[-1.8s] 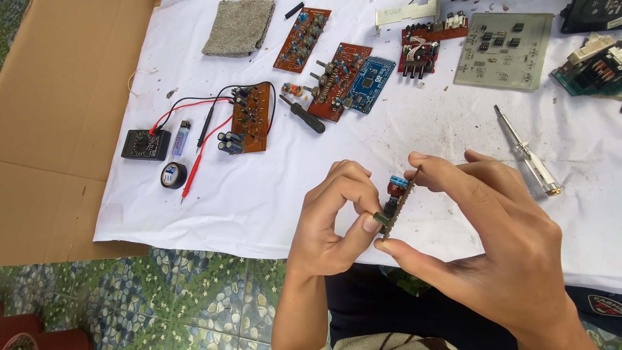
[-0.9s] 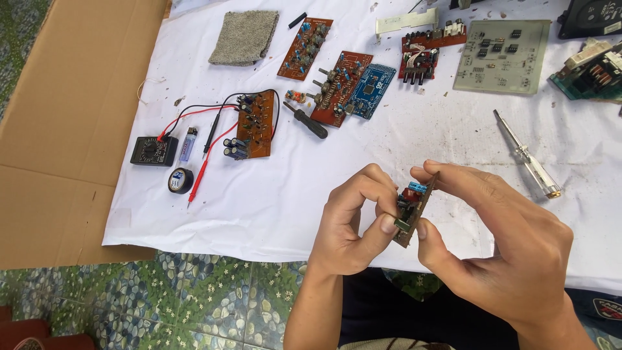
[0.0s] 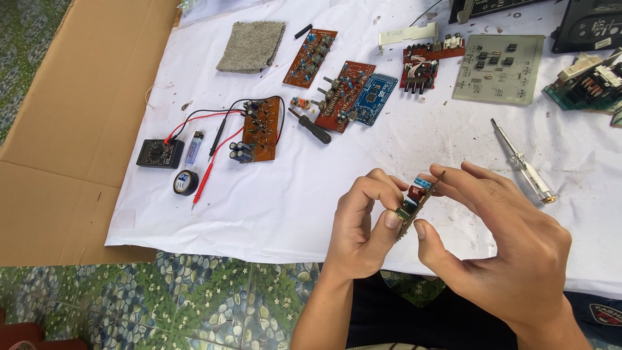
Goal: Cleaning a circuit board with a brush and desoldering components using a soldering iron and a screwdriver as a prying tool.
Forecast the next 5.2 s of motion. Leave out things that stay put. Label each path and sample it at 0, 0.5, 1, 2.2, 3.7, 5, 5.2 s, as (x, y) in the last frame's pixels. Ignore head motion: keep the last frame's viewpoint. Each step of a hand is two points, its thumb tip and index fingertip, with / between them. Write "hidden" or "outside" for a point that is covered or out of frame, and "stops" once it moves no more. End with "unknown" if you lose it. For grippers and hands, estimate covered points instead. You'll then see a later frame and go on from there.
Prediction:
brown circuit board with blue capacitor and red coil: (415, 205) (420, 207) (426, 207) (419, 207) (470, 224) (481, 224) (485, 221)
left hand: (400, 215)/(395, 209) (403, 219)/(399, 212) (410, 218)/(405, 214) (403, 216)/(400, 212) (448, 250)/(446, 245) (462, 238)/(458, 238) (465, 241)/(463, 239)
right hand: (426, 228)/(440, 177) (431, 228)/(440, 177) (436, 226)/(444, 167) (432, 229)/(443, 176) (458, 261)/(484, 175) (462, 265)/(487, 179) (468, 261)/(488, 178)

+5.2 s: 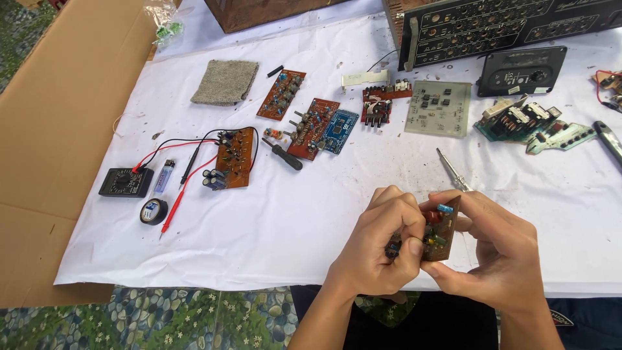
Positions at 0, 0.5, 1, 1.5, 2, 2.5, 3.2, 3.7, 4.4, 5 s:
left hand: (418, 245)/(417, 243) (420, 242)/(421, 234) (424, 256)/(419, 253) (422, 256)/(415, 252) (424, 253)/(417, 255) (422, 253)/(417, 254) (423, 255)/(416, 255) (418, 251)/(414, 252) (416, 256)/(409, 256) (420, 250)/(415, 247)
right hand: (423, 266)/(435, 195) (424, 273)/(435, 204) (424, 274)/(435, 205) (423, 272)/(435, 205) (422, 272)/(431, 208) (420, 272)/(430, 207) (421, 271)/(434, 206) (420, 272)/(433, 207) (418, 273)/(433, 210) (421, 275)/(437, 210)

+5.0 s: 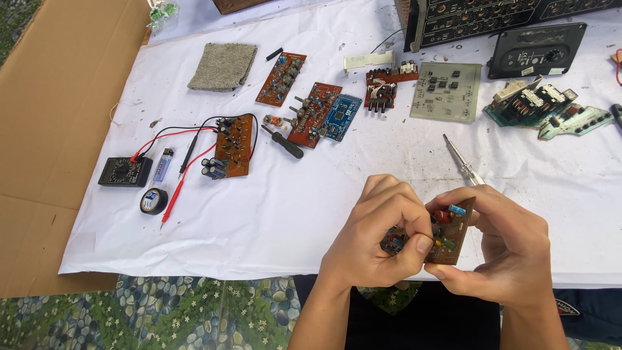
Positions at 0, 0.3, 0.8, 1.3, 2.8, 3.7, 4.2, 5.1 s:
brown circuit board with blue capacitor and red coil: (441, 231) (447, 230) (459, 225) (457, 226) (448, 242) (457, 239) (459, 238) (467, 239)
left hand: (425, 242)/(420, 239) (433, 244)/(427, 242) (441, 235)/(436, 233) (441, 235)/(436, 233) (430, 253)/(425, 255) (440, 248)/(436, 248) (440, 243)/(440, 243) (451, 254)/(444, 257)
right hand: (425, 268)/(442, 201) (430, 267)/(447, 199) (450, 264)/(454, 191) (451, 265)/(454, 193) (437, 276)/(447, 209) (442, 276)/(450, 208) (445, 274)/(450, 207) (454, 276)/(459, 207)

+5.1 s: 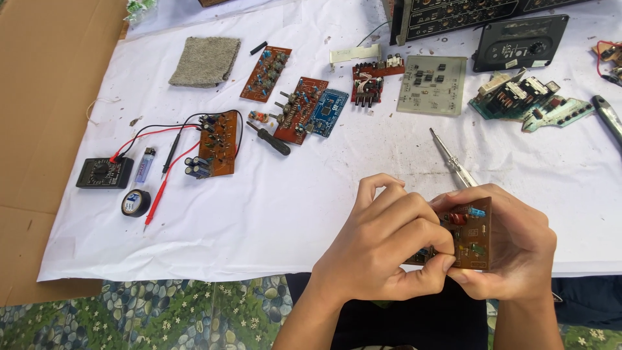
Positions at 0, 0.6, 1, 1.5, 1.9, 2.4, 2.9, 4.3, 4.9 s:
brown circuit board with blue capacitor and red coil: (461, 235) (459, 235) (461, 235) (461, 237) (456, 236) (459, 233) (465, 231) (453, 241) (435, 241)
left hand: (445, 251)/(438, 255) (441, 249)/(438, 245) (443, 253)/(439, 250) (444, 250)/(440, 249) (437, 258)/(435, 254) (444, 257)/(442, 252) (444, 236)/(451, 235) (441, 249)/(434, 247) (423, 259)/(418, 256)
right hand: (447, 272)/(451, 203) (445, 269)/(452, 202) (450, 269)/(453, 200) (449, 269)/(453, 201) (445, 270)/(454, 201) (447, 266)/(460, 196) (443, 262)/(458, 200) (434, 275)/(446, 211) (428, 275)/(437, 198)

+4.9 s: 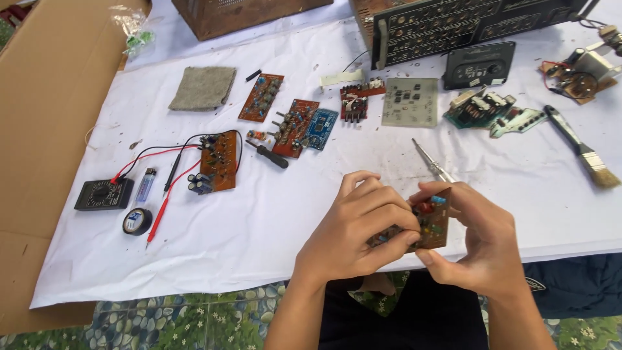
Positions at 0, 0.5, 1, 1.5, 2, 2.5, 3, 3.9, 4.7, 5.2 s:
brown circuit board with blue capacitor and red coil: (424, 224) (443, 181) (444, 165) (438, 172) (445, 174) (446, 174) (442, 175) (437, 176) (441, 175) (435, 175)
left hand: (416, 237)/(411, 235) (428, 192)/(424, 190) (432, 170)/(429, 168) (423, 173)/(423, 167) (427, 177)/(425, 170) (427, 182)/(424, 179) (424, 183)/(420, 180) (421, 179)/(417, 178) (428, 182)/(429, 180) (426, 184)/(423, 178)
right hand: (419, 256)/(422, 190) (433, 220)/(456, 136) (434, 202)/(463, 121) (430, 214)/(445, 147) (434, 215)/(455, 149) (437, 211)/(457, 150) (433, 215)/(455, 152) (429, 216)/(456, 152) (423, 210)/(452, 155) (416, 211)/(448, 152)

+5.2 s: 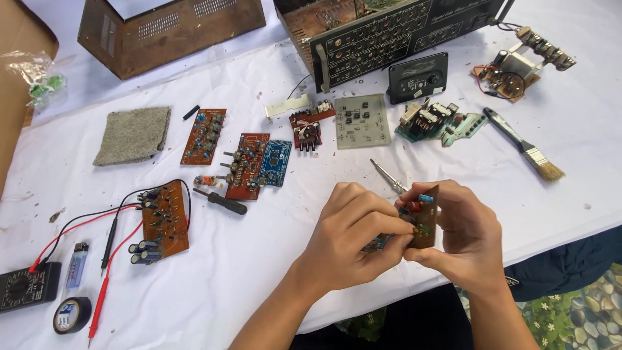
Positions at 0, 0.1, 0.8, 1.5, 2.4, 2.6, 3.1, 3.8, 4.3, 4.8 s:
brown circuit board with blue capacitor and red coil: (414, 222) (415, 226) (426, 235) (421, 233) (417, 233) (417, 230) (418, 232) (421, 232) (423, 228) (422, 226)
left hand: (408, 235)/(406, 234) (404, 235)/(402, 232) (409, 246)/(407, 244) (398, 245)/(399, 242) (398, 240)/(395, 239) (399, 235)/(397, 233) (402, 235)/(400, 236) (410, 246)/(409, 236) (408, 253)/(407, 249) (412, 248)/(406, 245)
right hand: (401, 259)/(419, 191) (403, 265)/(422, 195) (412, 274)/(433, 203) (410, 271)/(431, 202) (406, 274)/(431, 207) (407, 270)/(426, 201) (411, 269)/(428, 203) (408, 270)/(422, 200) (410, 263)/(429, 198) (408, 264)/(427, 199)

